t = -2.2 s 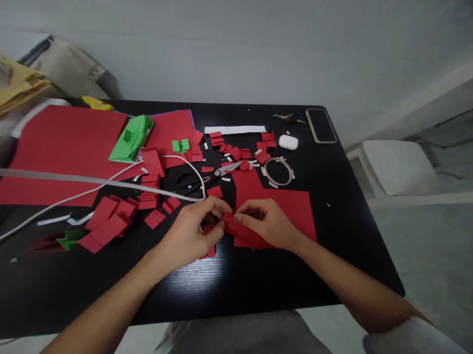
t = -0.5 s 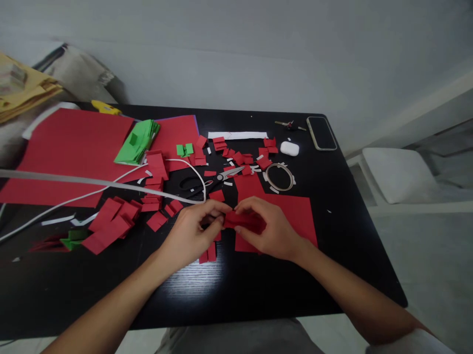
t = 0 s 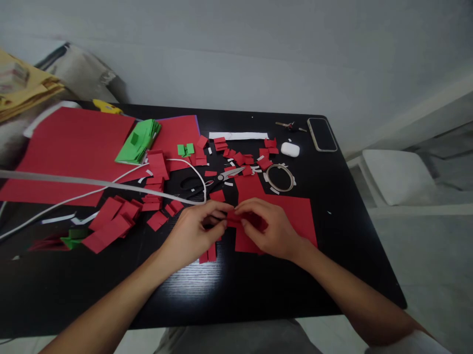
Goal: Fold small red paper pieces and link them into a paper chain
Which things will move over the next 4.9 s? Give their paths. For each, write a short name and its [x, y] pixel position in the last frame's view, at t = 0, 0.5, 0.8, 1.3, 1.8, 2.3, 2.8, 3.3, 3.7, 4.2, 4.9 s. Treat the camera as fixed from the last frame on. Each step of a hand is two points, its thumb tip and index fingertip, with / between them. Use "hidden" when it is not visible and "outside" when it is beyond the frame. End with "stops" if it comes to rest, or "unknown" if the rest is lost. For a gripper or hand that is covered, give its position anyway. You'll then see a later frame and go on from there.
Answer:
folded red paper piece: [235, 219] [234, 218] [233, 218] [233, 217] [234, 216] [232, 220] [232, 222] [234, 223] [235, 221] [236, 222] [239, 231]
left hand: [226, 222]/[235, 212] [226, 220]/[233, 211] [225, 218]/[230, 209] [227, 216]/[231, 210] [230, 216]/[231, 212] [229, 215]/[228, 214] [231, 215]/[231, 216] [230, 218]/[234, 218] [231, 217]/[233, 214] [232, 221]/[234, 218] [224, 218]/[226, 216]

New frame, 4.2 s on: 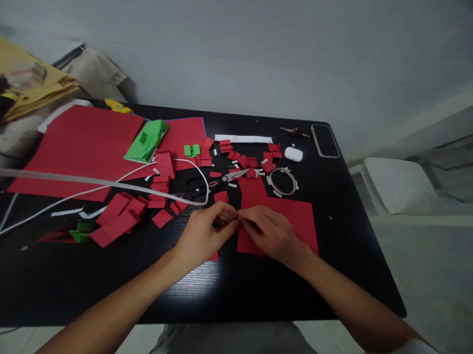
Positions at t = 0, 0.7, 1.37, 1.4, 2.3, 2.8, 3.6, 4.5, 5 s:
folded red paper piece: [239, 222] [242, 231] [233, 239] [232, 239] [242, 251] [241, 251] [234, 243] [236, 240] [242, 239]
left hand: [235, 222]/[238, 219] [228, 218]/[230, 216] [231, 219]/[233, 216] [231, 219]/[233, 217] [233, 229]/[232, 218] [222, 226]/[236, 228] [225, 232]/[237, 232] [234, 233]/[243, 222] [239, 236]/[238, 225]
right hand: [244, 220]/[236, 219] [248, 214]/[241, 213] [242, 225]/[240, 221] [242, 225]/[240, 221] [241, 241]/[234, 225] [245, 237]/[240, 232] [242, 242]/[243, 228] [245, 237]/[241, 220] [245, 237]/[243, 226]

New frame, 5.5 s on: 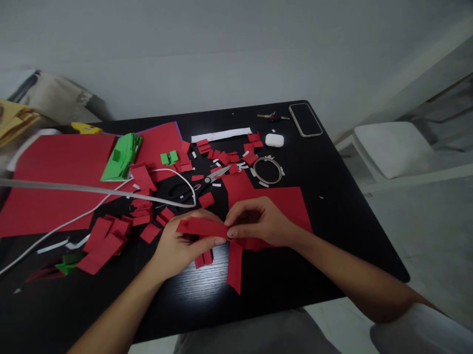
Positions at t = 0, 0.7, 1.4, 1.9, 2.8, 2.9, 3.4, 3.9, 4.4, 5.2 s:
folded red paper piece: [228, 241] [225, 247] [218, 244] stops
left hand: [224, 239]/[222, 230] [223, 237]/[222, 234] [220, 238]/[220, 236] [220, 237]/[220, 235] [222, 242]/[225, 240] [222, 243]/[225, 240] [220, 240]/[223, 234] [217, 238]/[225, 233] [215, 241]/[226, 236] [202, 247]/[217, 231]
right hand: [228, 239]/[226, 226] [228, 237]/[226, 236] [228, 237]/[227, 237] [229, 237]/[226, 239] [230, 237]/[227, 243] [229, 238]/[227, 241] [229, 238]/[225, 239] [230, 234]/[225, 225] [223, 250]/[222, 232] [229, 242]/[225, 230]

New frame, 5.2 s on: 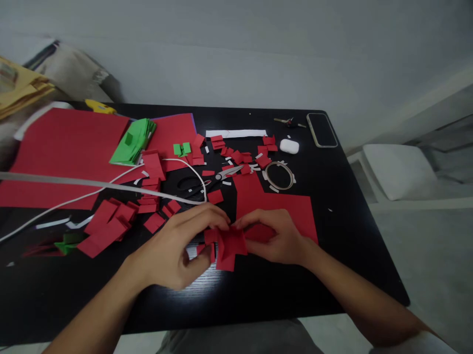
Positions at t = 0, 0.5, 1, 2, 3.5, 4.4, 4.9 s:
folded red paper piece: [228, 244] [227, 266] [230, 267] [230, 270] [231, 267] [228, 265] [225, 251]
left hand: [210, 244]/[228, 230] [221, 249]/[222, 249] [221, 250]/[222, 258] [222, 257]/[227, 261] [217, 252]/[221, 257] [214, 244]/[225, 251] [212, 245]/[219, 245]
right hand: [237, 242]/[235, 230] [233, 256]/[228, 247] [233, 257]/[228, 250] [229, 260]/[228, 252] [231, 253]/[228, 249] [236, 261]/[234, 255] [237, 248]/[234, 247]

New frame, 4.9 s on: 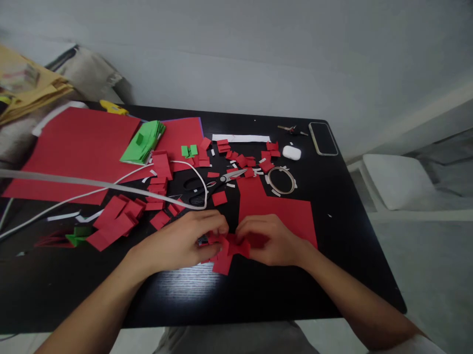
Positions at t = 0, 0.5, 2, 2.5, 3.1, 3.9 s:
folded red paper piece: [228, 250] [231, 246] [233, 224] [235, 217] [237, 218] [232, 219]
left hand: [216, 243]/[223, 244] [220, 233]/[224, 234] [236, 216]/[228, 217] [229, 219]/[231, 213] [218, 210]/[227, 202] [239, 219]/[219, 229]
right hand: [239, 248]/[237, 246] [240, 238]/[239, 237] [239, 220]/[244, 208] [250, 210]/[250, 204] [241, 215]/[245, 221] [236, 220]/[237, 224]

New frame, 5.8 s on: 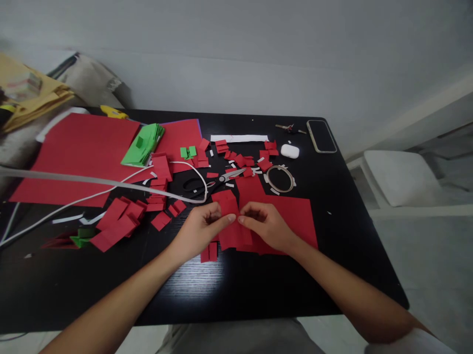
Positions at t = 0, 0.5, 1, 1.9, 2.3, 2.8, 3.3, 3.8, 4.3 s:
folded red paper piece: [232, 220] [233, 220] [240, 220] [241, 218] [245, 214] [248, 205] [235, 206] [247, 215] [239, 223]
right hand: [236, 218]/[239, 222] [235, 217]/[241, 224] [237, 215]/[245, 222] [235, 215]/[242, 223] [240, 210]/[244, 216] [243, 205]/[248, 213] [236, 221]/[241, 216] [235, 222]/[232, 211] [238, 219]/[242, 192]

